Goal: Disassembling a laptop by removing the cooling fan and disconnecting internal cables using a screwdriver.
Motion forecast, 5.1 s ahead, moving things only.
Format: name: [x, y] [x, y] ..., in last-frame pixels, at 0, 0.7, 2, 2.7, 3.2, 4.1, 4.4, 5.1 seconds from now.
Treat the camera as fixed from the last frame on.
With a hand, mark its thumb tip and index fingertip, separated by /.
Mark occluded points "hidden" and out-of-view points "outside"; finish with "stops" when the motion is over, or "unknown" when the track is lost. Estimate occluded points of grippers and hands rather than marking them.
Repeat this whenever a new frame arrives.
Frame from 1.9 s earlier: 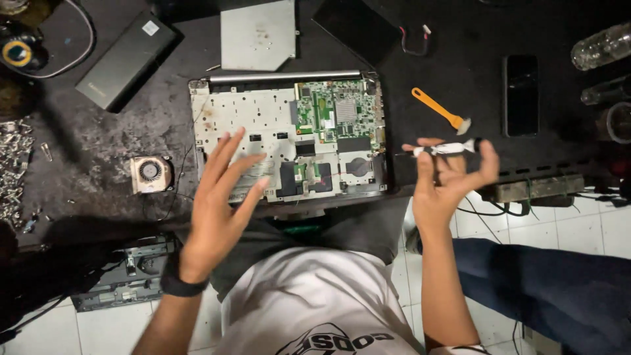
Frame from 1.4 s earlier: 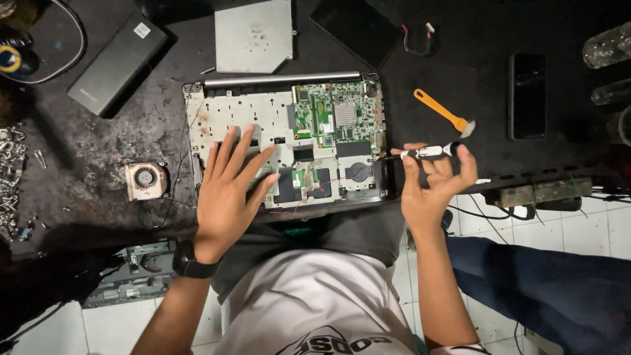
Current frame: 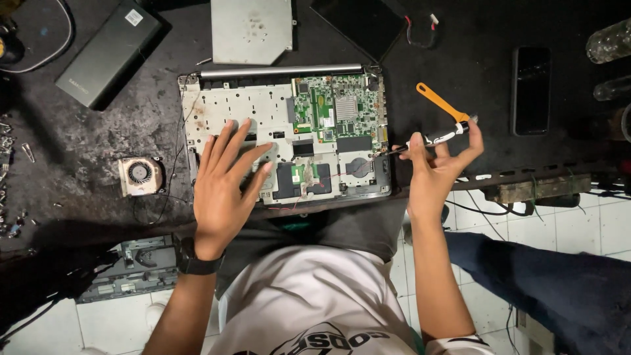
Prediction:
black and white screwdriver: [432, 139] [431, 141] [411, 145] [417, 153] [418, 150] [412, 153] [410, 151] [417, 156]
right hand: [418, 136]/[470, 123] [420, 134]/[477, 122] [393, 153]/[430, 134] [394, 155]/[445, 156] [405, 158]/[448, 149] [401, 156]/[434, 152] [402, 158]/[434, 150] [405, 162]/[439, 154]

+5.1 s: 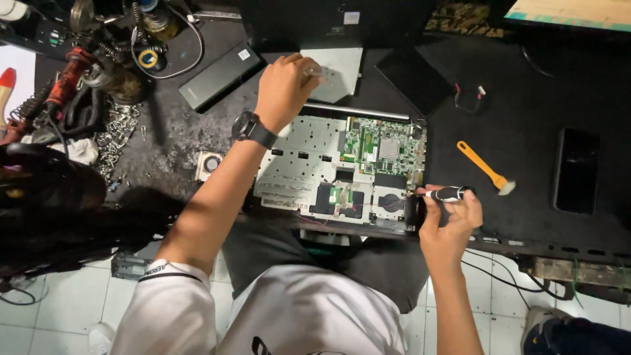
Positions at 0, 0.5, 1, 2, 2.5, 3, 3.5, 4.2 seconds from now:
black and white screwdriver: [444, 194] [444, 193] [431, 224] [352, 221] [357, 221] [349, 204] [309, 204] [298, 208]
left hand: [320, 78]/[318, 73] [320, 80]/[318, 80] [334, 199]/[334, 201] [299, 208]/[318, 213] [313, 208]/[313, 219] [301, 210]/[311, 187] [280, 209]/[279, 177] [286, 205]/[286, 177]
right hand: [432, 200]/[463, 194] [432, 199]/[463, 191] [406, 212]/[481, 233] [339, 208]/[381, 234] [339, 209]/[392, 233] [334, 201]/[381, 205] [305, 211]/[317, 200] [286, 223]/[299, 205]

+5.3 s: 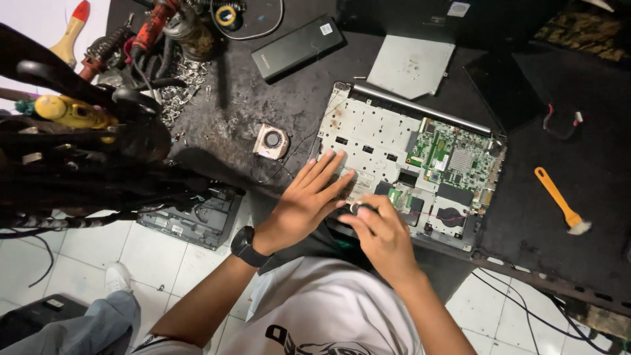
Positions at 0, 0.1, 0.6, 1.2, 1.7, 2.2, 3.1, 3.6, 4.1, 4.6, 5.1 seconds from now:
black and white screwdriver: [359, 209] [358, 204] [365, 206] [368, 210] [370, 210] [546, 223] [554, 212] stops
laptop cooling fan: [271, 141] [271, 141] [271, 141] [271, 141] [275, 142] [273, 144] [471, 259] [487, 224] [465, 209] [460, 217] [457, 218]
left hand: [348, 201]/[356, 172] [348, 201]/[356, 172] [348, 202]/[357, 173] [349, 202]/[362, 172] [289, 149]/[289, 129] [290, 157]/[271, 127] [461, 252]/[463, 224] [433, 221]/[433, 215] [444, 246]/[446, 239] [443, 282]/[455, 247] [443, 280]/[458, 245]
right hand: [344, 218]/[356, 215] [350, 214]/[353, 203] [347, 211]/[360, 205] [366, 214]/[354, 208] [362, 218]/[353, 209] [528, 241]/[604, 240] [479, 261]/[486, 245] [509, 225]/[511, 219] [482, 209]/[484, 196] [475, 209]/[470, 200] [461, 217]/[460, 200]

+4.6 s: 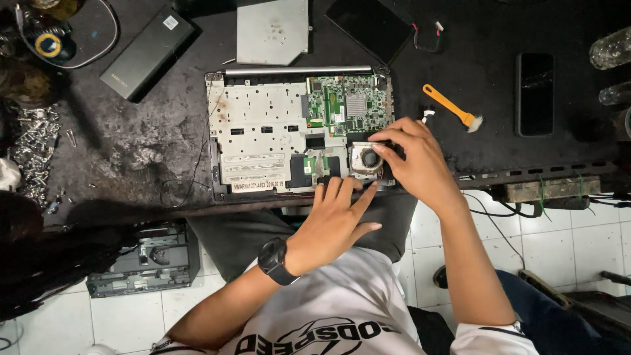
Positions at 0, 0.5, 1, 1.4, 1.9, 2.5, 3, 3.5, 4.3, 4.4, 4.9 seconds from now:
laptop cooling fan: [367, 159] [366, 161] [366, 159] [366, 159] [365, 158] [367, 158] [369, 158] [360, 155] [337, 160] [332, 159] [328, 160]
left hand: [375, 223]/[375, 188] [374, 222]/[376, 185] [357, 223]/[359, 189] [353, 223]/[355, 194] [353, 214]/[357, 198] [329, 186]/[333, 176] [366, 161]/[364, 140] [359, 157]/[361, 142] [338, 181]/[327, 146] [333, 179]/[317, 141] [329, 180]/[316, 145]
right hand: [377, 146]/[371, 139] [371, 158]/[365, 143] [365, 166]/[361, 146] [366, 166]/[361, 146] [366, 166]/[362, 145] [416, 133]/[409, 121] [384, 152]/[389, 150] [388, 146]/[384, 146] [368, 176]/[369, 179] [366, 171]/[366, 174] [356, 159]/[361, 161]

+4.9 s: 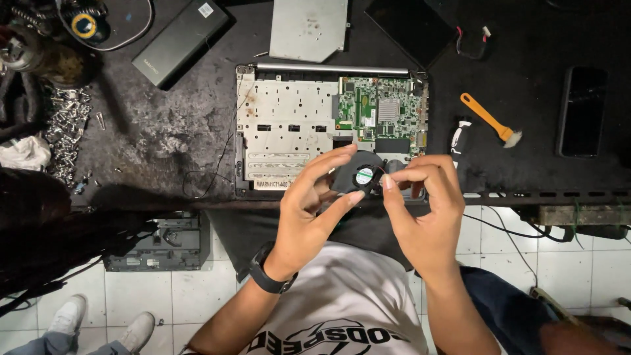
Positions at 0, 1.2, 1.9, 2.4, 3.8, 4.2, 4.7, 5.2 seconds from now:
laptop cooling fan: [361, 175] [366, 180] [367, 182] [368, 179] [373, 199] [371, 195] stops
left hand: [360, 195]/[350, 158] [368, 199]/[371, 164] [364, 195]/[365, 163] [364, 193]/[362, 159] [364, 223]/[351, 168] [361, 220]/[347, 169] [367, 223]/[353, 177] [363, 213]/[351, 169]
right hand: [389, 174]/[394, 177] [389, 181]/[389, 183] [382, 180]/[387, 167] [377, 182]/[387, 179] [421, 211]/[419, 216] [399, 216]/[403, 216] [393, 206]/[395, 212] [394, 204]/[401, 197]

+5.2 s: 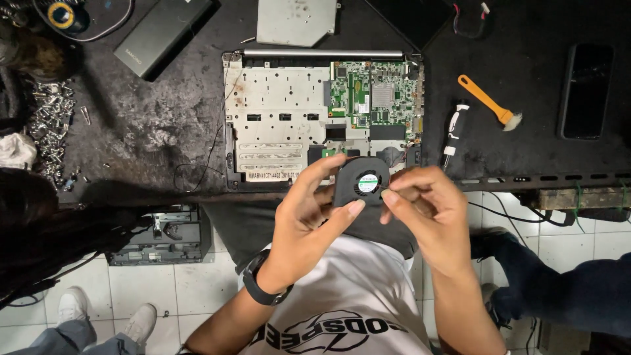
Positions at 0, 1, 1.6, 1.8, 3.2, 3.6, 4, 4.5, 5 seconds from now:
laptop cooling fan: [364, 182] [364, 179] [356, 170] [356, 170] [354, 173] [357, 178] [358, 184] [360, 181] [358, 173]
left hand: [354, 204]/[341, 159] [359, 204]/[342, 152] [353, 193]/[333, 144] [352, 193]/[333, 142] [354, 195]/[338, 149] [355, 199]/[341, 158] [348, 203]/[339, 157] [354, 200]/[342, 152] [356, 190]/[339, 145]
right hand: [388, 194]/[394, 187] [386, 191]/[388, 189] [392, 190]/[385, 188] [386, 186]/[383, 186] [380, 190]/[374, 187] [378, 192]/[376, 189] [375, 207]/[369, 188] [375, 199]/[379, 192] [383, 196]/[385, 185]

